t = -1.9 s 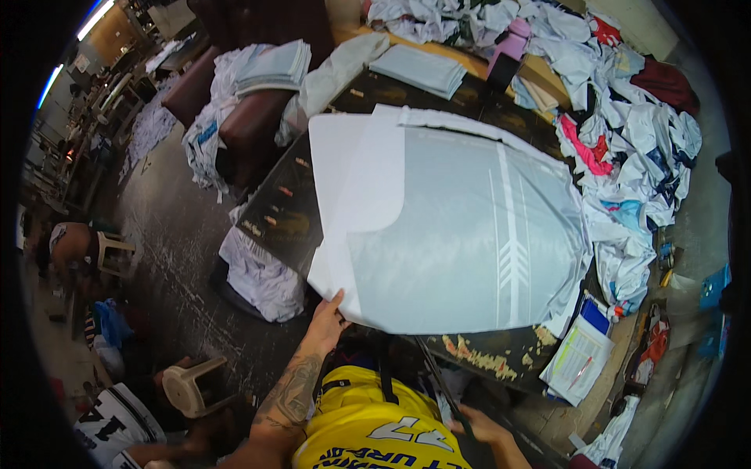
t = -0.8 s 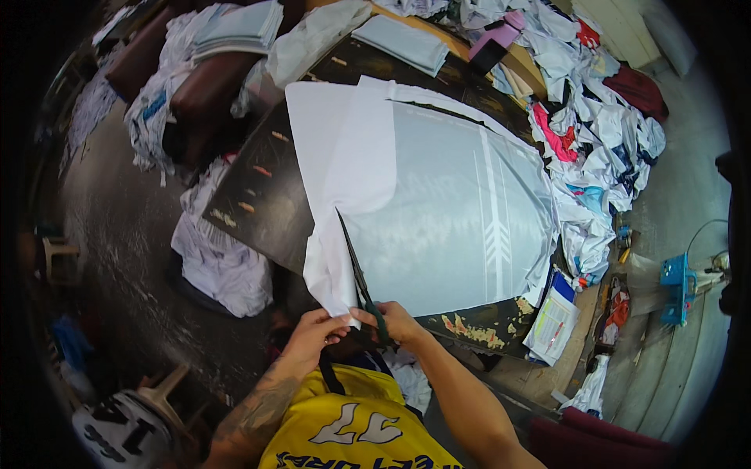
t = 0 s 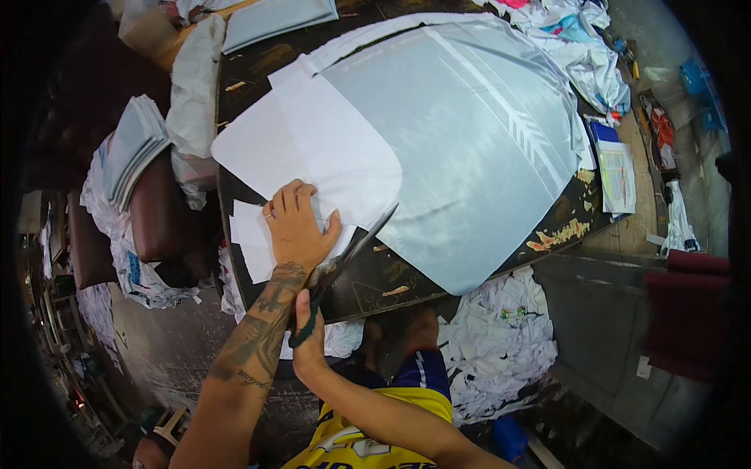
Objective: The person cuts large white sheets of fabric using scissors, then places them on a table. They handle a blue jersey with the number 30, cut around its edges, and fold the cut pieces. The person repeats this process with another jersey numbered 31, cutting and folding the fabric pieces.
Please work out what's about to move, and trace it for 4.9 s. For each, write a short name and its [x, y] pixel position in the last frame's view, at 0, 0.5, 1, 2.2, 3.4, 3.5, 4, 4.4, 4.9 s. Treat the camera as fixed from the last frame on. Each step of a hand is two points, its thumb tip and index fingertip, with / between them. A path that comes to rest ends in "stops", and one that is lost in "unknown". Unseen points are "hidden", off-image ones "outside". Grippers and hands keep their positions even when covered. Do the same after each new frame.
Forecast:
large dark-handled scissors: [334, 270] [374, 281] [418, 253] [408, 168] [564, 258] [570, 261] [657, 259] [586, 246] [527, 313]
white fabric offcut: [305, 158] [311, 158] [305, 162] [297, 169] [526, 54] [532, 64] [643, 212] hidden hidden
left hand: [332, 216]/[312, 191] [330, 218]/[311, 192] [328, 227]/[307, 199] [338, 241]/[314, 216] [499, 23]/[489, 17] [505, 32]/[493, 25] [608, 241]/[622, 224] [396, 250]/[351, 222] [459, 258]/[462, 244]
right hand: [307, 295]/[293, 298] [342, 304]/[349, 329] [408, 298]/[423, 312] [414, 204]/[445, 220] [549, 284]/[553, 295] [554, 292]/[557, 303] [636, 291]/[629, 304] [578, 273]/[582, 285] [534, 344]/[530, 339]

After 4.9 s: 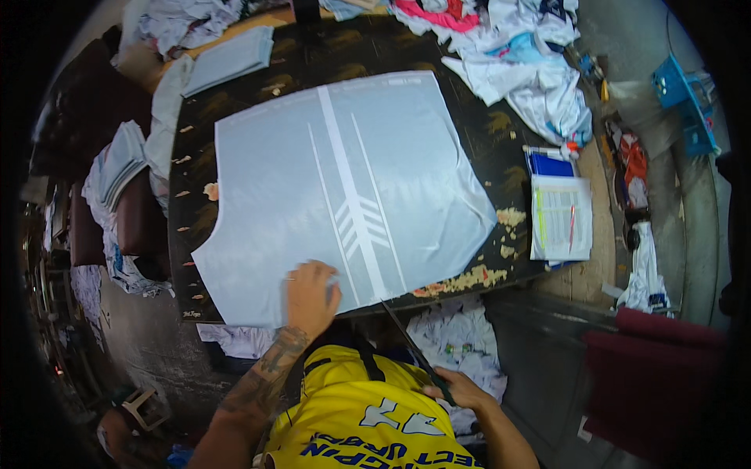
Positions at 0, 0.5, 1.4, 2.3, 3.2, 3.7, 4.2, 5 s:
large dark-handled scissors: [420, 355] [390, 327] [364, 230] [346, 137] [519, 247] stops
light grey shorts panel numbered 31: [417, 176] [417, 176] [417, 176] [417, 176] [443, 122] [164, 251] [297, 220] [301, 215]
light grey striped shorts panel: [270, 211] [270, 211] [270, 211] [270, 211] [270, 211] [270, 211] [270, 211] [270, 142]
left hand: [335, 291]/[338, 279] [350, 322]/[356, 304] [347, 332]/[355, 318] [335, 218]/[338, 217] [363, 19]/outside [98, 121]/[93, 113] [297, 96]/[293, 94] [247, 317]/[246, 310]
right hand: [421, 387]/[429, 380] [378, 362]/[397, 373] [344, 252]/[366, 276] [340, 159]/[360, 179] [408, 220]/[423, 210] [299, 362]/[297, 347] [366, 307]/[380, 296] [395, 250]/[391, 241]

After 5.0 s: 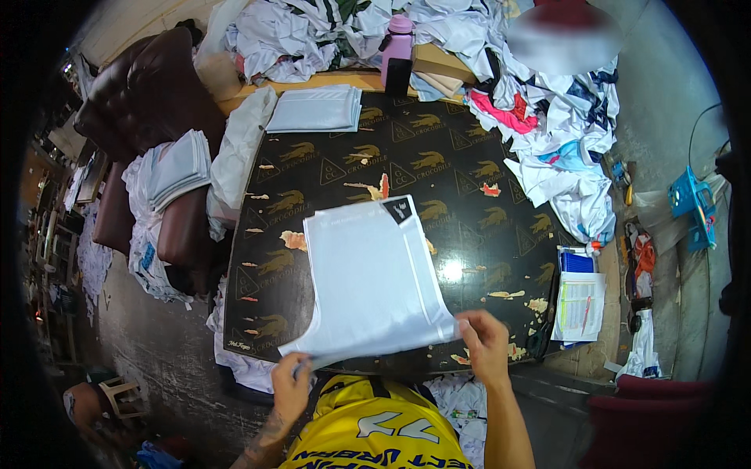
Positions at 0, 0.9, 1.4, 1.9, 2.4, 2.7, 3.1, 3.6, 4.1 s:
light grey shorts panel numbered 31: [373, 281] [324, 245] [336, 297] [333, 297] [468, 202] [439, 280] [434, 280] [337, 164] [316, 109]
light grey striped shorts panel: [352, 208] [301, 162] [322, 241] hidden hidden hidden hidden hidden hidden
left hand: [308, 361]/[307, 355] [312, 347]/[309, 339] [272, 298]/[268, 294] [356, 235]/[357, 218] [387, 233]/[399, 219] [380, 318]/[382, 309] [395, 279]/[370, 254] [290, 169]/[274, 152] [299, 153]/[277, 142]
right hand: [460, 326]/[456, 319] [426, 296]/[427, 292] [375, 241]/[380, 231] [398, 309]/[402, 317] [516, 291]/[517, 272] [485, 329]/[483, 322] [479, 299]/[495, 296] [398, 145]/[410, 118] [371, 140]/[382, 129]

